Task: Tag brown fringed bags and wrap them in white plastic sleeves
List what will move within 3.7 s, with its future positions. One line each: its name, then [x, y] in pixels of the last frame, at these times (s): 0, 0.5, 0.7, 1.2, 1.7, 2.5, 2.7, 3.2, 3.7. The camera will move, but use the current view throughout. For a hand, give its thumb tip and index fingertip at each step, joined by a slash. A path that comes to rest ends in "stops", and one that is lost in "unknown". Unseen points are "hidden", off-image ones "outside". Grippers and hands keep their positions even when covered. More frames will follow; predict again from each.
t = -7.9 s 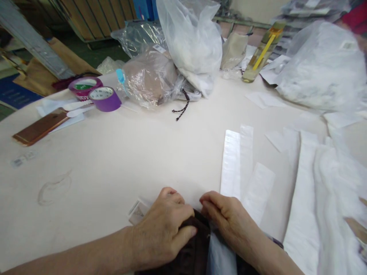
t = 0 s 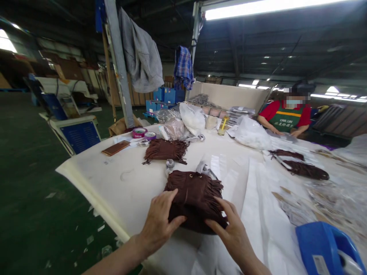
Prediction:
brown fringed bag: [194, 200] [192, 205] [192, 209] [190, 208] [198, 186] [194, 200] [193, 200] [193, 203] [192, 199]
left hand: [180, 216]/[176, 195] [185, 194]/[177, 204] [174, 202]/[173, 206] [155, 235]/[158, 220] [177, 180]/[173, 178] [181, 193]/[178, 190] [176, 195]/[175, 193] [175, 203]/[175, 199] [177, 202]/[179, 189]
right hand: [210, 219]/[212, 201] [214, 211]/[212, 223] [221, 217]/[218, 211] [239, 241]/[233, 234] [224, 194]/[220, 190] [209, 203]/[217, 209] [208, 208]/[217, 213] [209, 207]/[217, 215] [214, 203]/[221, 210]

